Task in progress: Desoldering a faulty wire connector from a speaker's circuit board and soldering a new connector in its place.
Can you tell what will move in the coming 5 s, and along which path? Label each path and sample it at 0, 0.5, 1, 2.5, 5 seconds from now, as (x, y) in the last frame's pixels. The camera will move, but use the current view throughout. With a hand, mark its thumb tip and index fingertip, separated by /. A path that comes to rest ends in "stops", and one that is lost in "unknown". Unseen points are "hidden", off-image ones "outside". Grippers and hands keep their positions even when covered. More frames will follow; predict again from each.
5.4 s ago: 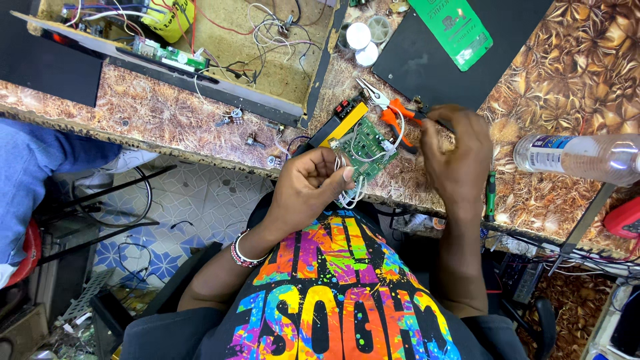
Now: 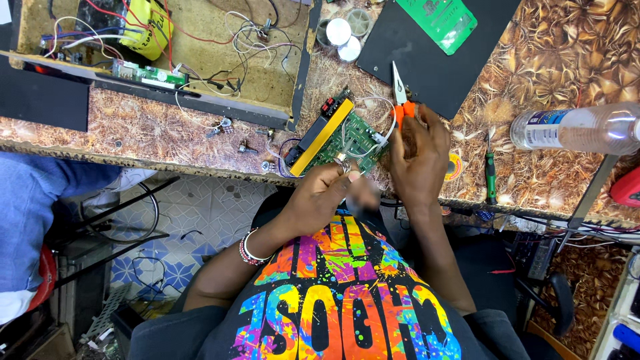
small metal connector with white wires: (343, 166) (348, 177) (360, 177) (386, 180) (439, 226)
grey-handled soldering iron: hidden hidden hidden outside (488, 248)
left hand: (260, 167)/(265, 177) (260, 176)/(265, 188) (256, 171)/(259, 188) (325, 168)/(333, 183) (357, 186)/(370, 200)
right hand: (482, 129)/(478, 137) (480, 176)/(476, 189) (481, 195)/(476, 208) outside (539, 267)/(541, 276)

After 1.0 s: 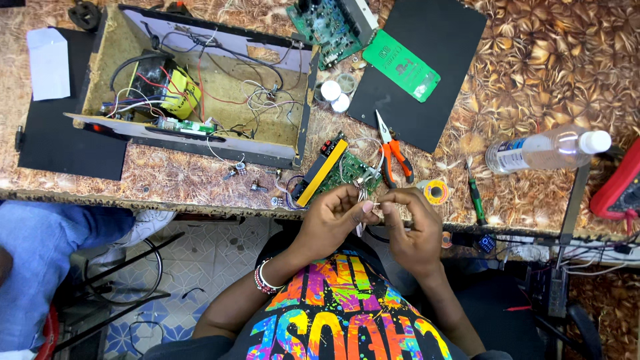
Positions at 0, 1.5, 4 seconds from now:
small metal connector with white wires: (362, 195) (385, 205) (438, 241)
grey-handled soldering iron: hidden outside (489, 265)
left hand: (275, 195)/(279, 203) (331, 197)/(339, 208) (361, 210)/(373, 219)
right hand: (469, 208)/(464, 216) outside (541, 280)/(542, 285)

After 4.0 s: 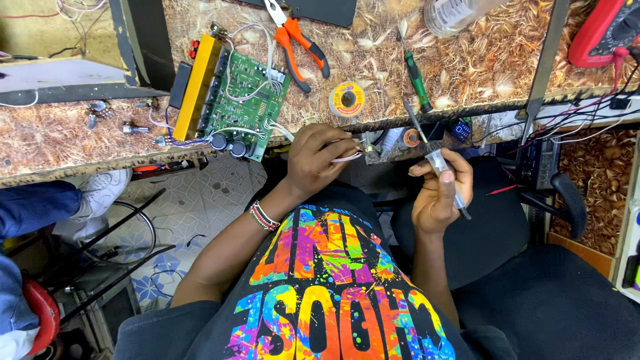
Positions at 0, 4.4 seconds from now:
small metal connector with white wires: (360, 150) (206, 154)
grey-handled soldering iron: (437, 162) (330, 107)
left hand: (262, 133)/(267, 141) (106, 193)/(94, 210)
right hand: (496, 166)/(493, 174) (391, 103)/(379, 120)

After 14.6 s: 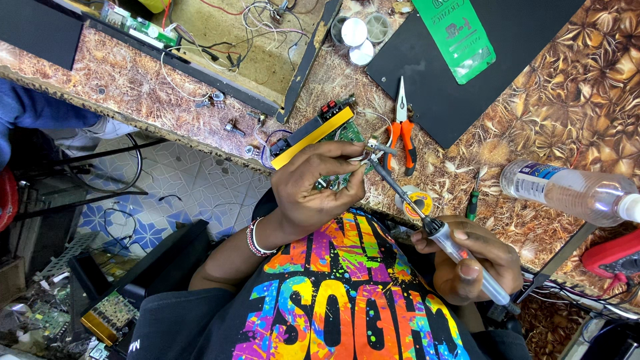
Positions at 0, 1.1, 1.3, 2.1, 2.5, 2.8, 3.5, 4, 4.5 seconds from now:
small metal connector with white wires: hidden (371, 152) (371, 152) (340, 154) (349, 164) (343, 163) (366, 165) (398, 186) (407, 188)
grey-handled soldering iron: hidden hidden (445, 233) outside outside outside hidden hidden hidden

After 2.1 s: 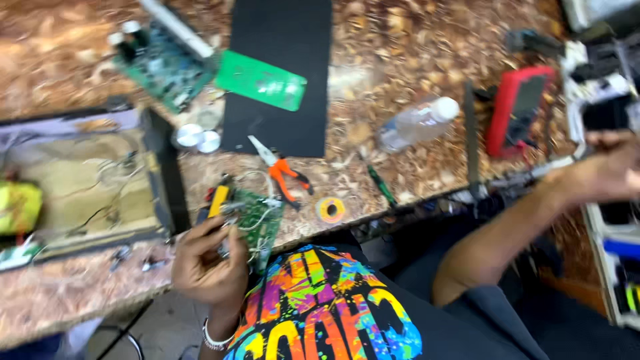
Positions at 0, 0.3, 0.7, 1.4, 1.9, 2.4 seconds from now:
small metal connector with white wires: (229, 215) (238, 218) (235, 220) (245, 210) (267, 209) (276, 206)
grey-handled soldering iron: (565, 131) (639, 104) (604, 73) hidden hidden hidden
left hand: (146, 234)/(151, 243) (167, 217)/(174, 227) (158, 228)/(165, 238) (143, 279)/(142, 286) (165, 291)/(159, 295) (163, 286)/(157, 289)
right hand: outside outside outside (438, 114)/(430, 126) (345, 144)/(334, 155) (359, 143)/(348, 154)

